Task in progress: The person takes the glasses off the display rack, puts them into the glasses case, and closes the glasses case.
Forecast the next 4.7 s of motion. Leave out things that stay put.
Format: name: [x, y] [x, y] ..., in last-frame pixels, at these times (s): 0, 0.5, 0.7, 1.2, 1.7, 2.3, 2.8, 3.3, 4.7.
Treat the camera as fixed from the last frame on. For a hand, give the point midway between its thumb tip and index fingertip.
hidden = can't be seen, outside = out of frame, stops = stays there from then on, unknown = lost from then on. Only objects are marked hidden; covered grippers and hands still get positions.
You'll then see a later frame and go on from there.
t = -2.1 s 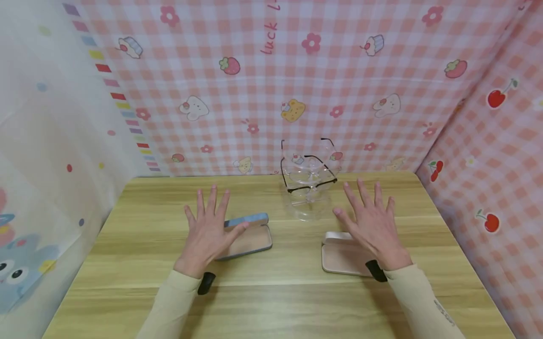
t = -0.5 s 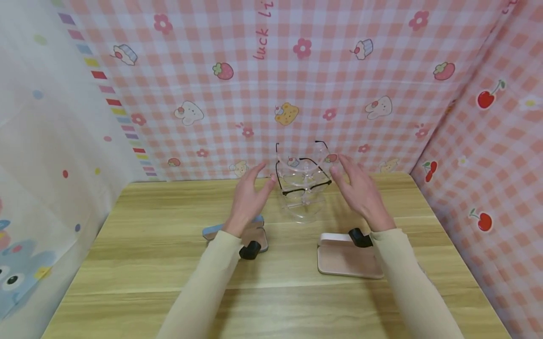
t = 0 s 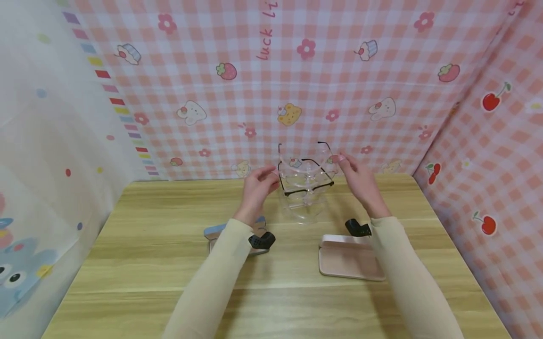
thin gold wire-frame glasses: [306, 170] [307, 169] [307, 169] [310, 169] [308, 174] [300, 190] [294, 199] [283, 210] [275, 216]
left hand: [275, 170] [281, 170] [282, 170] [283, 170] [280, 172] [270, 180] [262, 191] [253, 201] [246, 207]
right hand: [334, 155] [330, 159] [330, 160] [333, 159] [331, 163] [326, 173] [320, 184] [310, 199] [300, 215]

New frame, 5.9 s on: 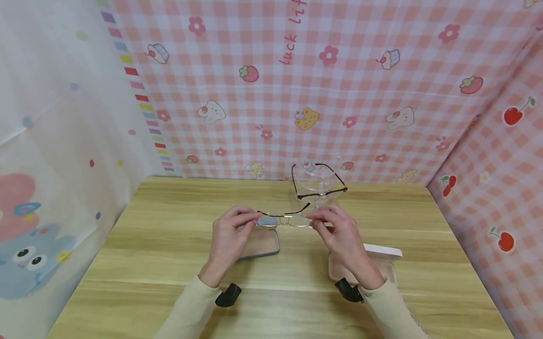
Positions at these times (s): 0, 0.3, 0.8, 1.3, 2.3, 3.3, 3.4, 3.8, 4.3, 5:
thin gold wire-frame glasses: [284, 218] [284, 219] [281, 221] [272, 228] [253, 237] [250, 240] [250, 240] [249, 242] stops
left hand: [258, 215] [258, 216] [255, 221] [245, 228] [230, 237] [228, 239] [228, 239] [228, 241] [228, 241] [212, 233]
right hand: [308, 217] [307, 218] [304, 221] [293, 227] [278, 232] [273, 233] [273, 233] [271, 235] [271, 235] [281, 224]

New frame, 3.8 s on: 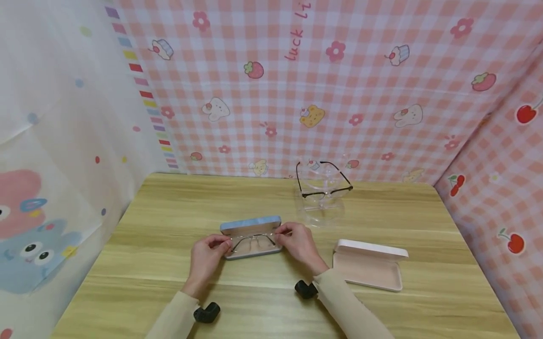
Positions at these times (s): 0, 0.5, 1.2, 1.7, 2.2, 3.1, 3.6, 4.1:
left hand: [232, 239] [232, 239] [216, 231] [229, 221] [230, 223] [231, 233] [231, 235] [231, 238]
right hand: [275, 233] [275, 233] [285, 222] [276, 213] [272, 220] [271, 231] [271, 234] [272, 241]

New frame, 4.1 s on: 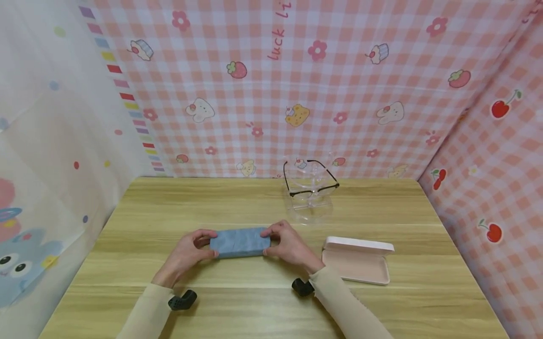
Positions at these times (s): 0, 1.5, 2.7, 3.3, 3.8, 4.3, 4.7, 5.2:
left hand: [220, 240] [240, 215] [278, 187] [283, 181] [284, 183] [286, 185] [288, 185] [290, 189]
right hand: [261, 241] [300, 213] [336, 173] [335, 170] [331, 176] [329, 176] [333, 176] [338, 179]

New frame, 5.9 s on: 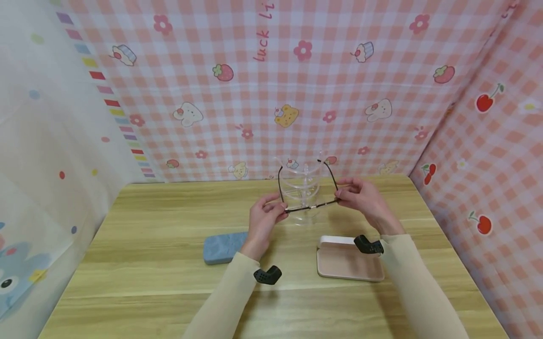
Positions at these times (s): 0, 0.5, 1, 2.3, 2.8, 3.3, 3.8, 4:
black half-rim glasses: [311, 207] [310, 215] [307, 223] [291, 236] [285, 235] stops
left hand: [281, 198] [279, 206] [277, 211] [260, 225] [255, 226] stops
right hand: [333, 188] [331, 195] [330, 203] [315, 220] [308, 221] [306, 223] [304, 226] [302, 228]

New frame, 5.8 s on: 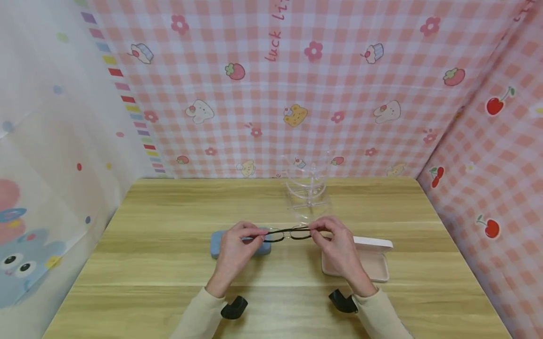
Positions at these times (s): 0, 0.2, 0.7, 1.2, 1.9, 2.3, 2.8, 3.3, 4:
black half-rim glasses: [287, 233] [288, 233] [296, 237] [313, 243] [339, 252] [348, 255] [352, 257] stops
left hand: [265, 232] [266, 233] [272, 236] [285, 240] [309, 246] [318, 248] [323, 249] [323, 250] [316, 238]
right hand: [307, 227] [308, 226] [317, 232] [334, 239] [360, 247] [369, 251] [372, 254] [373, 256] [389, 241]

